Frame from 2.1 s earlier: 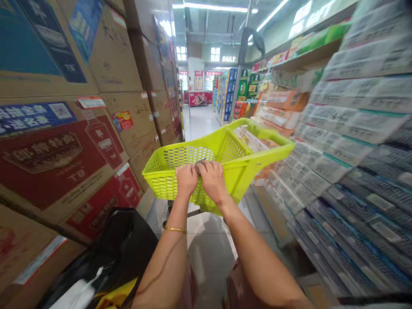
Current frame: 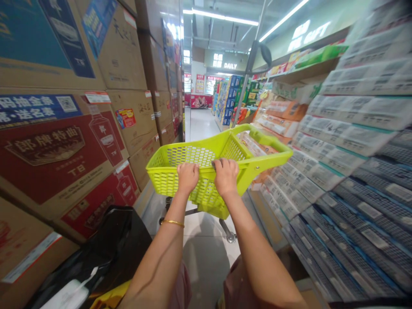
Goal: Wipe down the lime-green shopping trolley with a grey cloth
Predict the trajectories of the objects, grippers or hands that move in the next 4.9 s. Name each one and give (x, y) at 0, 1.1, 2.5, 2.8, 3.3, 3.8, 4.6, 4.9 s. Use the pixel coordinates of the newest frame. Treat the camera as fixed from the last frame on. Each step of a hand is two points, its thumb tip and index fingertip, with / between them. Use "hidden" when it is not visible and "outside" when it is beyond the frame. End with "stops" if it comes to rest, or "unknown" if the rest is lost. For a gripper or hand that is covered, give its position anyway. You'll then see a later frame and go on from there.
grey cloth: (217, 163) (221, 158) (220, 158) (233, 156) (220, 158) (237, 158) (232, 166) (220, 180)
left hand: (197, 165)/(197, 172) (214, 164)/(215, 169) (214, 164)/(215, 170) (215, 164)/(215, 169) (214, 165)/(215, 171) (216, 164)/(215, 169) (218, 167)/(216, 167) (216, 170)/(216, 164)
right hand: (217, 167)/(214, 163) (217, 168)/(214, 161) (221, 169)/(217, 162) (234, 168)/(229, 159) (221, 173)/(215, 164) (239, 172)/(231, 163) (236, 172)/(229, 167) (223, 188)/(217, 184)

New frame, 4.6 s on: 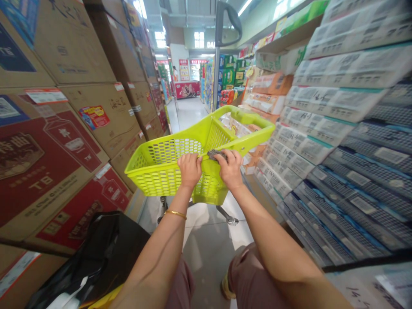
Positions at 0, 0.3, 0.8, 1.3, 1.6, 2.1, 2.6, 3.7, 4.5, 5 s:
grey cloth: (216, 154) (206, 170) (209, 160) (207, 163) (203, 169) (202, 166) (203, 186) (193, 173) (193, 168) (192, 178)
left hand: (201, 157)/(199, 157) (199, 160)/(199, 155) (194, 172)/(197, 160) (189, 179)/(190, 174) (185, 183)/(186, 177) (189, 179)/(188, 181) stops
right hand: (220, 160)/(213, 155) (211, 178)/(204, 175) (214, 169)/(207, 165) (215, 170)/(207, 166) (210, 177)/(203, 174) (209, 174)/(202, 168) (209, 192)/(204, 189) (199, 177)/(194, 173) (201, 173)/(194, 168) (197, 185)/(194, 181)

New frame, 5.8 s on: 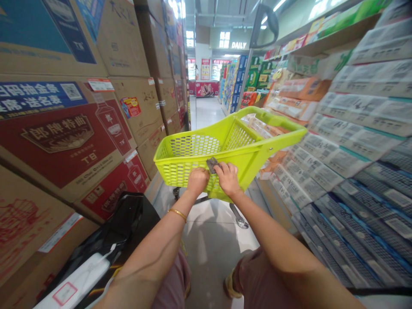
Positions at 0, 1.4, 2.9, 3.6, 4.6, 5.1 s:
grey cloth: (212, 164) (206, 159) (201, 177) (201, 164) (200, 172) (206, 151)
left hand: (206, 174)/(205, 177) (194, 175)/(195, 174) stops
right hand: (217, 173)/(212, 169) (214, 168)/(207, 163) (202, 184)/(199, 181) (207, 172)/(202, 168) (203, 180)/(199, 176) (213, 159)/(207, 154)

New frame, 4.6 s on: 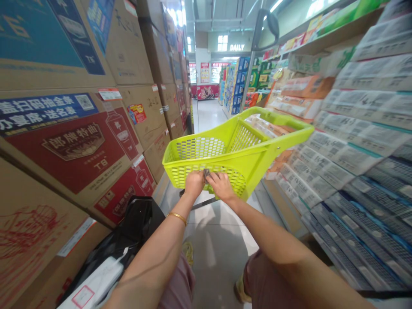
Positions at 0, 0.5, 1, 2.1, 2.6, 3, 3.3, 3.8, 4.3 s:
grey cloth: (207, 174) (213, 153) (207, 186) (198, 179) (197, 168) (198, 179) (202, 159) (200, 183) (204, 160)
left hand: (202, 176)/(202, 178) (202, 175)/(203, 177) (201, 177)/(203, 176) (191, 177)/(193, 179) (192, 177)/(193, 180) stops
right hand: (211, 181)/(206, 178) (220, 160)/(214, 155) (209, 190)/(206, 187) (204, 183)/(199, 179) (204, 175)/(199, 172) (201, 181)/(198, 178) (209, 165)/(203, 161) (202, 188)/(199, 186) (211, 167)/(205, 163)

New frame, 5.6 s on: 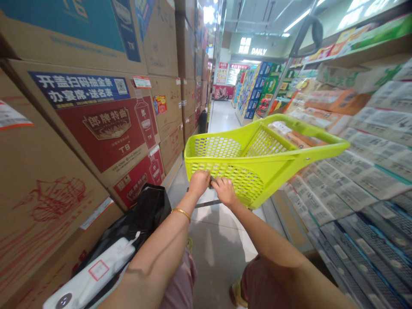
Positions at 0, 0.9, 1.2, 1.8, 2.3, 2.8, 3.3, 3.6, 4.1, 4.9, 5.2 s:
grey cloth: (212, 182) (202, 175) (201, 175) (204, 173) (210, 157) (204, 185) (204, 166) (203, 172) (199, 162) (200, 154) (214, 152)
left hand: (208, 176)/(209, 177) (198, 175)/(199, 177) (198, 175)/(200, 177) (197, 177)/(200, 177) (200, 176)/(200, 177) (199, 175)/(201, 177) (199, 176)/(201, 177) (199, 177)/(200, 178) (199, 177)/(201, 178) (197, 161)/(199, 156) (199, 159)/(202, 161)
right hand: (216, 186)/(211, 184) (206, 181)/(202, 178) (207, 177)/(204, 175) (206, 181)/(202, 176) (215, 165)/(211, 160) (207, 187)/(205, 186) (209, 172)/(205, 168) (206, 178)/(202, 174) (203, 169)/(200, 164) (200, 161)/(199, 155) (219, 159)/(215, 153)

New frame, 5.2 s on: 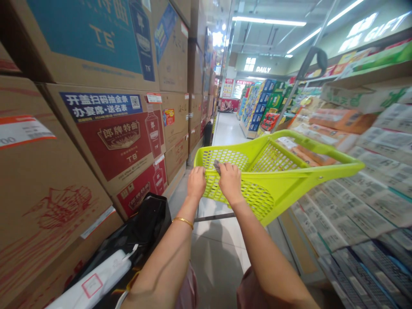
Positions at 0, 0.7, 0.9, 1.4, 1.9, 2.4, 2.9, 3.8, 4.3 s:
grey cloth: (218, 166) (208, 169) (224, 170) (208, 171) (221, 169) (216, 171) (210, 170) (212, 173) (232, 173)
left hand: (203, 171)/(206, 174) (202, 174)/(205, 174) (202, 174)/(206, 174) (202, 173)/(207, 173) (202, 174)/(206, 175) (204, 173)/(208, 174) (204, 175)/(210, 174) (208, 174)/(211, 175) (212, 172)/(212, 175)
right hand: (223, 172)/(219, 167) (213, 174)/(209, 169) (227, 174)/(226, 171) (213, 174)/(206, 167) (221, 169)/(221, 157) (216, 175)/(211, 168) (213, 173)/(207, 165) (214, 175)/(210, 170) (234, 174)/(231, 171)

